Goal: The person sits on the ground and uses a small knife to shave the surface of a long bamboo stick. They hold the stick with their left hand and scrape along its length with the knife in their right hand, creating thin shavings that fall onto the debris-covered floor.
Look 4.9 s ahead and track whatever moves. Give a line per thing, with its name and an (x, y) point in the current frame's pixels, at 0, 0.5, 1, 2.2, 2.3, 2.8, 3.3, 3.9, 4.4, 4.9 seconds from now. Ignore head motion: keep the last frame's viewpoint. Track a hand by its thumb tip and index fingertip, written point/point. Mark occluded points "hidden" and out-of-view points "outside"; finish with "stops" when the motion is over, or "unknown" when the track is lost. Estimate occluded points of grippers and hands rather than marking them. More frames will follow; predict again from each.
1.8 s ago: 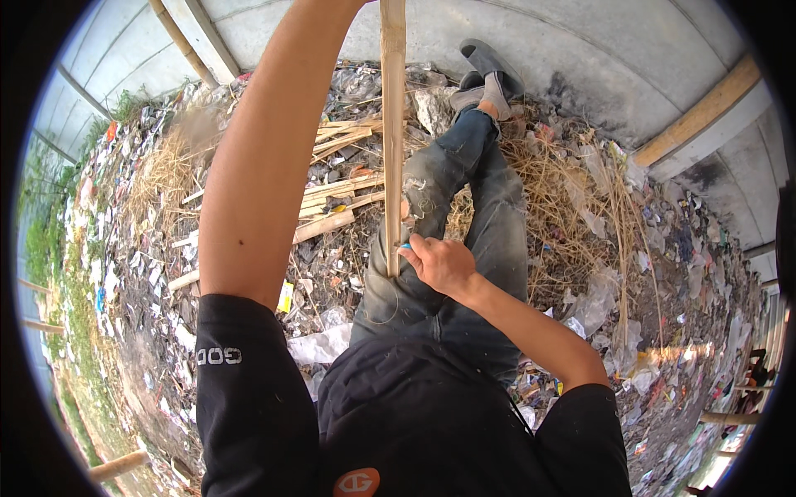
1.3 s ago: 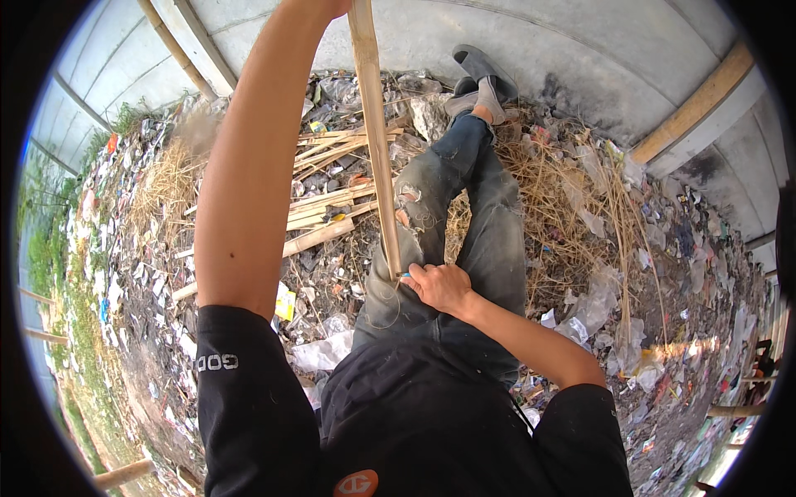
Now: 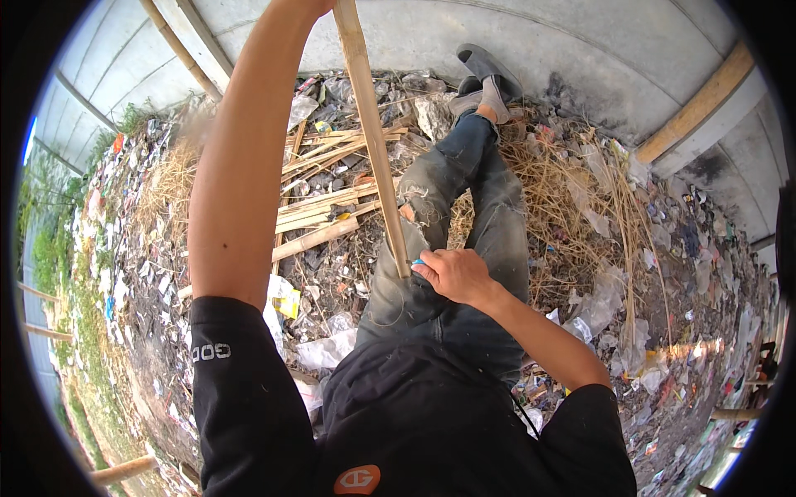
long flat bamboo stick: (361, 81) (340, 85) (308, 75) (326, 75) (327, 79) (340, 91) (329, 107) (338, 116) (320, 107) (294, 94)
small blue utility knife: (418, 262) (415, 267) (453, 237) (421, 247) (425, 241) (416, 253) (415, 259) (421, 273) (450, 235) (454, 218)
right hand: (417, 267)/(430, 263) (414, 274)/(430, 270) (437, 245)/(448, 247) (416, 250)/(429, 247) (419, 244)/(431, 242) (417, 256)/(429, 251) (417, 264)/(431, 260) (424, 274)/(438, 271) (432, 244)/(444, 241) (427, 225)/(434, 215)

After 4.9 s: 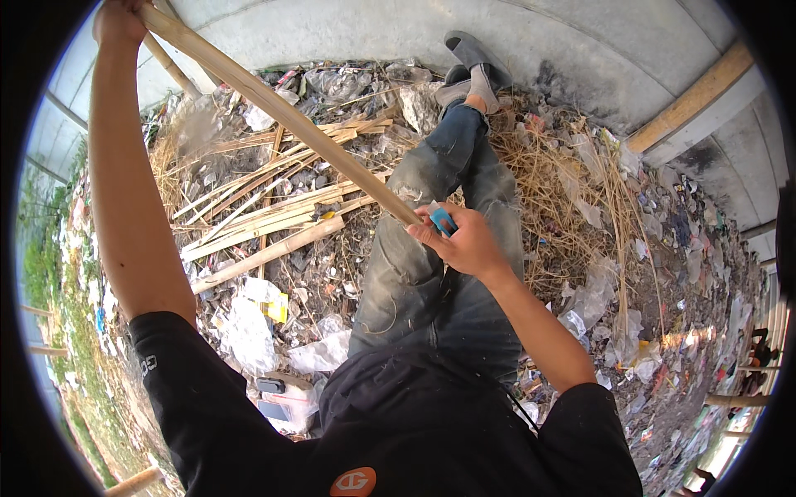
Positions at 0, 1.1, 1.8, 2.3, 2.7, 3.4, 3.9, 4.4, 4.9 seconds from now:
long flat bamboo stick: (261, 96) (388, 241) (416, 280) (390, 269) (392, 265) (381, 281) (375, 300) (379, 296) (374, 303)
small blue utility knife: (443, 221) (531, 209) (480, 222) (442, 249) (410, 270) (428, 233) (472, 196) (469, 203) hidden
right hand: (414, 231)/(421, 218) (525, 176)/(526, 169) (459, 191)/(460, 212) (460, 211)/(451, 229) (401, 278)/(427, 279) (421, 238)/(435, 247) (470, 200)/(478, 220) (464, 203)/(471, 225) (516, 168)/(511, 193)

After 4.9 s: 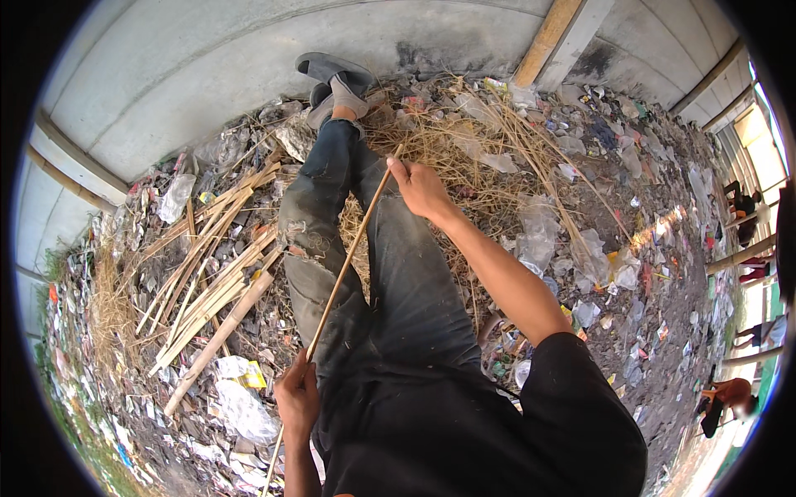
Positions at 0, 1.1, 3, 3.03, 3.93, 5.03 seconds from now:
long flat bamboo stick: (317, 335) (351, 263) (313, 297) (312, 294) (306, 298) (310, 325)
small blue utility knife: hidden (410, 177) (329, 300) (328, 296) (340, 241) (418, 152)
left hand: (309, 369)/(302, 352) (260, 346)/(244, 332) (319, 321)/(307, 304) (317, 318)/(304, 300) (317, 313)/(301, 295) (312, 353)/(299, 338)
right hand: (390, 159)/(401, 182) (391, 148)/(382, 166) (322, 309)/(341, 294) (321, 297)/(340, 283) (335, 256)/(345, 244) (413, 161)/(415, 170)

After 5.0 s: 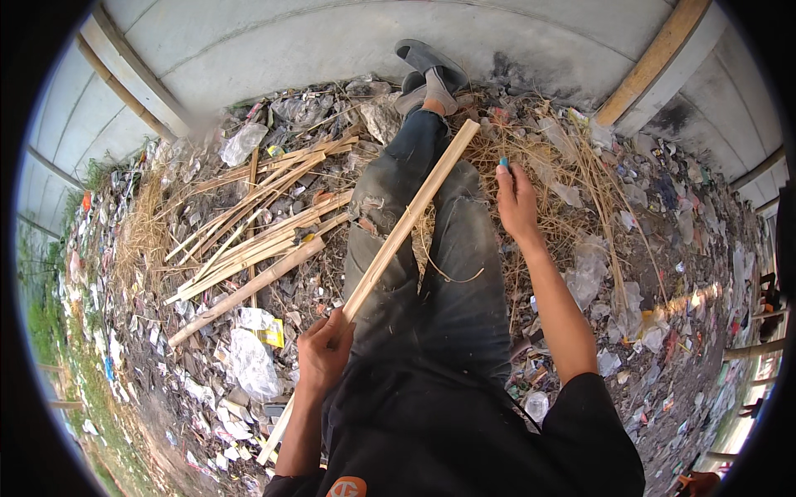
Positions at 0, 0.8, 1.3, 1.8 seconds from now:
small blue utility knife: (504, 163) (431, 243) (406, 255) (459, 169)
left hand: (351, 327)/(342, 309) (360, 316)/(352, 295) (354, 324)/(347, 308) (338, 337)/(333, 323)
right hand: (498, 170)/(496, 179) (420, 253)/(427, 237) (410, 256)/(421, 244) (452, 183)/(460, 182)

